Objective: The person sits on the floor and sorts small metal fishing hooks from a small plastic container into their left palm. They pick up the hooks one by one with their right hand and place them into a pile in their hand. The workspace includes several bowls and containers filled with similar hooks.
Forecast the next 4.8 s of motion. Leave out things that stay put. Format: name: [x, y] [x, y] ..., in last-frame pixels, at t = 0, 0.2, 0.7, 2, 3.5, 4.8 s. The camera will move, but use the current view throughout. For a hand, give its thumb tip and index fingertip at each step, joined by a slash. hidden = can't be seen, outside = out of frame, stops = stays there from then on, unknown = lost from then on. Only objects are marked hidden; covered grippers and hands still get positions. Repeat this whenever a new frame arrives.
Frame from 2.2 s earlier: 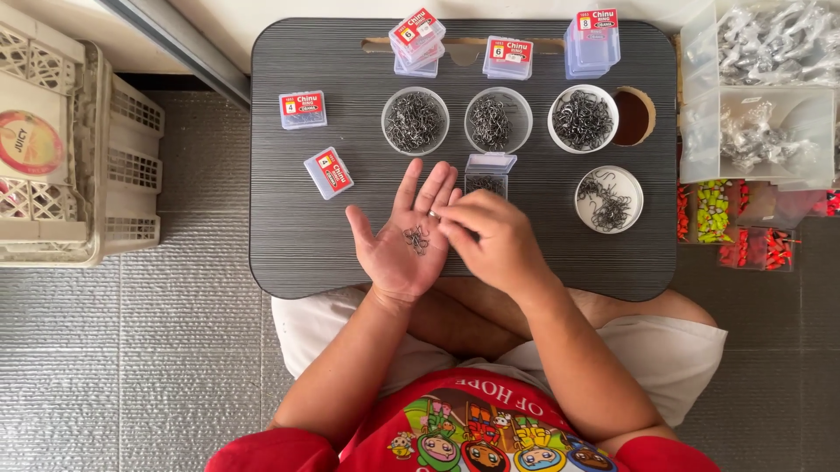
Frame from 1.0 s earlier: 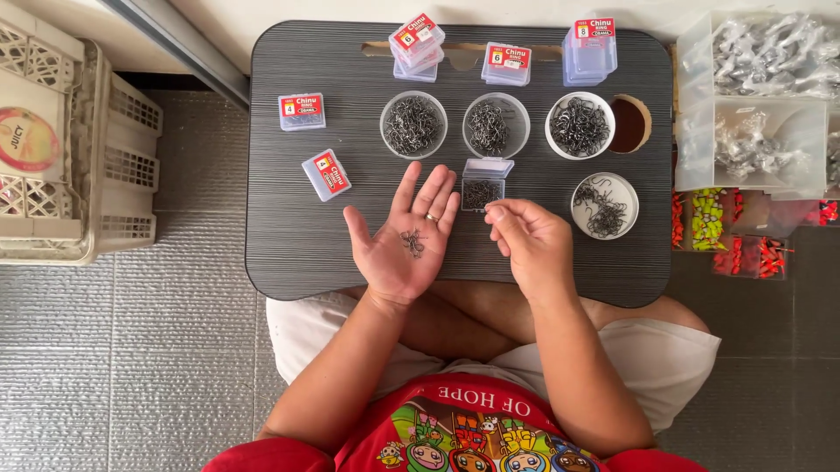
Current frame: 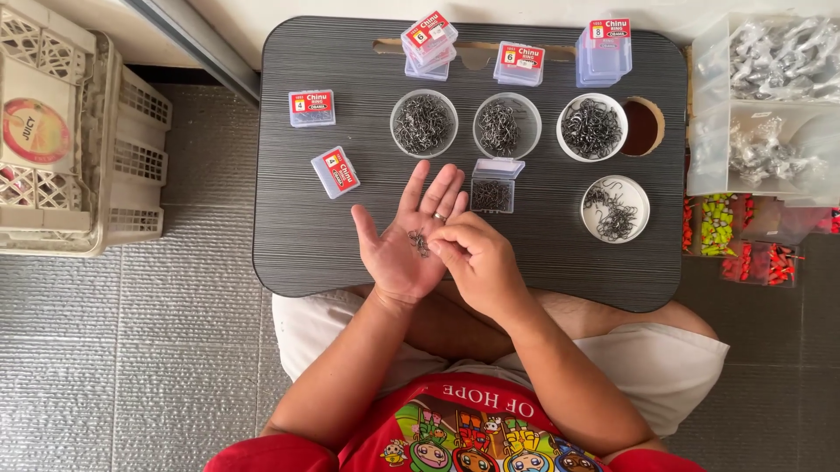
right hand: [432, 243]/[430, 240] [437, 243]/[435, 239] [498, 209]/[494, 205] [439, 230]/[433, 228] [440, 234]/[437, 234] [494, 208]/[497, 191]

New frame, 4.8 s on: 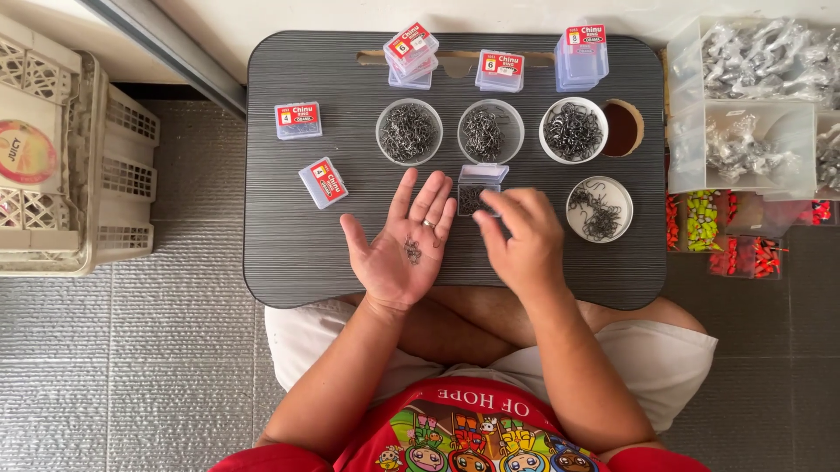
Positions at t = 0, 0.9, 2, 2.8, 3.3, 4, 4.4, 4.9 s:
right hand: [477, 211]/[479, 194] [484, 224]/[481, 220] [482, 209]/[475, 198] [418, 229]/[414, 227] [504, 198]/[498, 196] [414, 243]/[407, 239] [417, 242]/[415, 242] [502, 204]/[497, 203]

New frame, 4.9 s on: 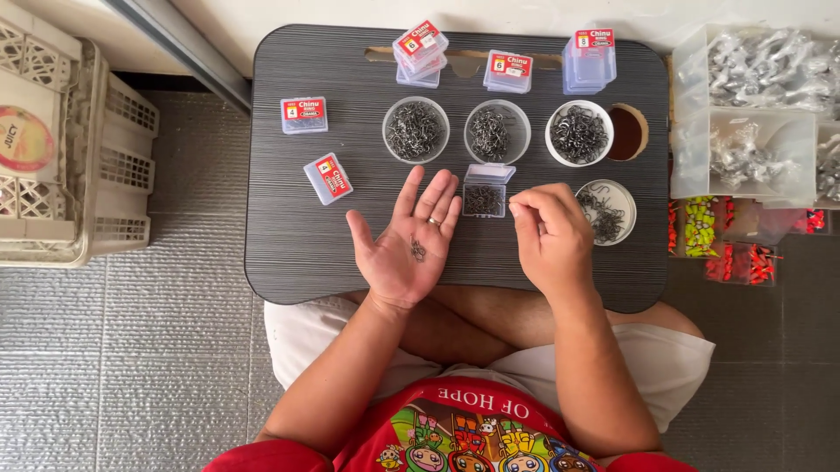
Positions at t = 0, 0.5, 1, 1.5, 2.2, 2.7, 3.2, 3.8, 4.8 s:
clear plastic hook box with red label: [484, 195] [484, 195] [484, 195] [484, 195] [498, 210] [500, 225] [512, 225] [320, 104] [318, 107]
small bunch of fishing hooks: [417, 249] [465, 265] hidden hidden hidden hidden hidden hidden hidden
left hand: [341, 215]/[420, 166] [403, 216]/[476, 183] [696, 209]/[726, 160] [514, 209]/[503, 146] [492, 230]/[514, 228] [501, 256]/[517, 209] [504, 247]/[506, 202] [315, 135]/[314, 87] [309, 134]/[314, 89]
right hand: [515, 203]/[510, 202] [612, 241]/[612, 235] [676, 275]/[677, 266] [559, 261]/[554, 253] [515, 233]/[514, 223] [537, 232]/[543, 214] [509, 251]/[518, 199] [514, 251]/[534, 224] [502, 256]/[521, 227]

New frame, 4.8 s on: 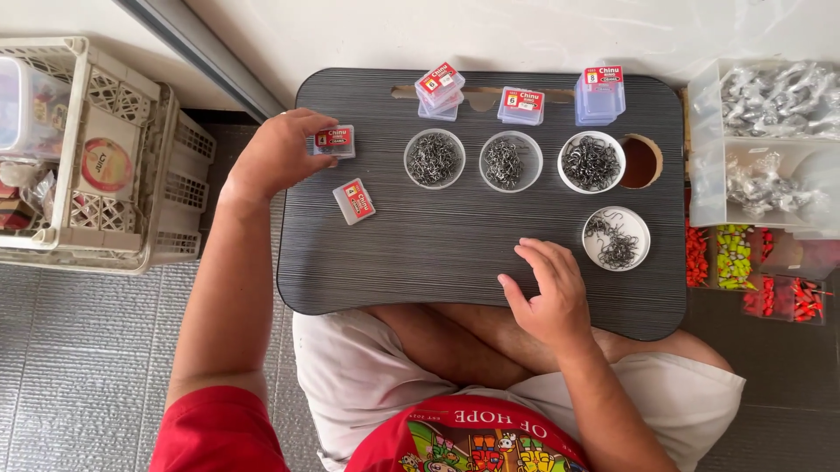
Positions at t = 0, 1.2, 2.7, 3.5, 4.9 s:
clear plastic hook box with red label: [354, 201] [493, 263] [507, 266] [515, 239] [510, 225]
left hand: [330, 163]/[336, 125] [510, 294]/[502, 229] [520, 291]/[523, 240] [517, 237]/[525, 223] [500, 218]/[483, 180]
right hand: [498, 275]/[515, 248] [501, 249]/[496, 243] [518, 263]/[525, 253] [521, 262]/[527, 259] [506, 258]/[523, 255]

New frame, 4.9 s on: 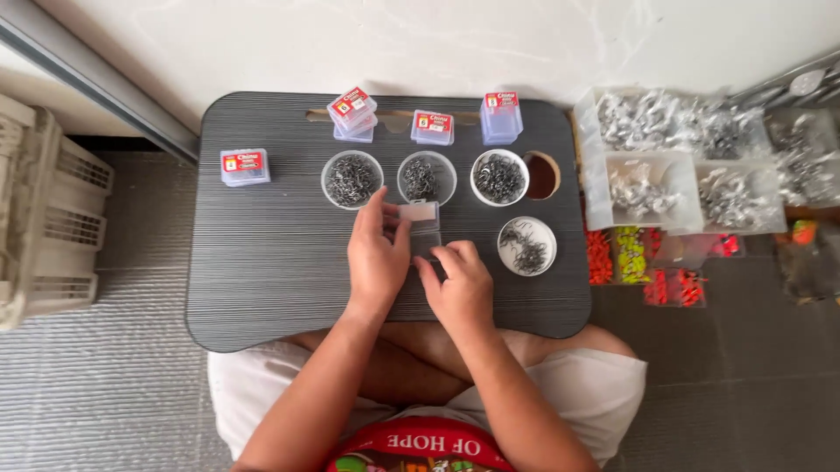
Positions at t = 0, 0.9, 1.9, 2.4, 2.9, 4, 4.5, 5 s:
tangled bunch of fishing hooks: hidden hidden [527, 229] [455, 265] [384, 300] [330, 278] stops
left hand: [405, 223]/[383, 189] [497, 327]/[504, 298] [478, 255]/[497, 246] [456, 233]/[497, 228] [367, 268]/[397, 253] [304, 250]/[336, 223] [311, 251]/[346, 218] [304, 249]/[341, 218]
right hand: [416, 260]/[431, 254] [516, 252]/[535, 225] [537, 226]/[537, 220] [474, 263]/[465, 260] [414, 288]/[411, 290] [403, 273]/[399, 260] [343, 259]/[336, 261] [355, 266]/[350, 264]

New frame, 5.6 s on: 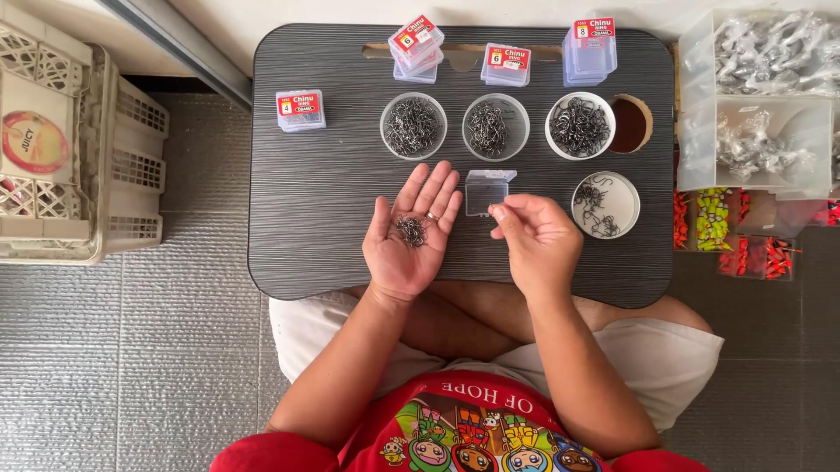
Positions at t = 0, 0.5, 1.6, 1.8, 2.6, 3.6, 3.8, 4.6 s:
left hand: [377, 196]/[422, 164] [375, 198]/[426, 165] [366, 199]/[415, 163] [364, 201]/[416, 164] [375, 203]/[428, 170] [364, 201]/[429, 166] [368, 204]/[434, 166] [345, 211]/[423, 166]
right hand: [499, 210]/[507, 197] [438, 219]/[432, 216] [510, 207]/[504, 202] [497, 209]/[496, 197] [403, 219]/[399, 215] [503, 207]/[502, 194] [463, 220]/[457, 211] [431, 228]/[423, 225]

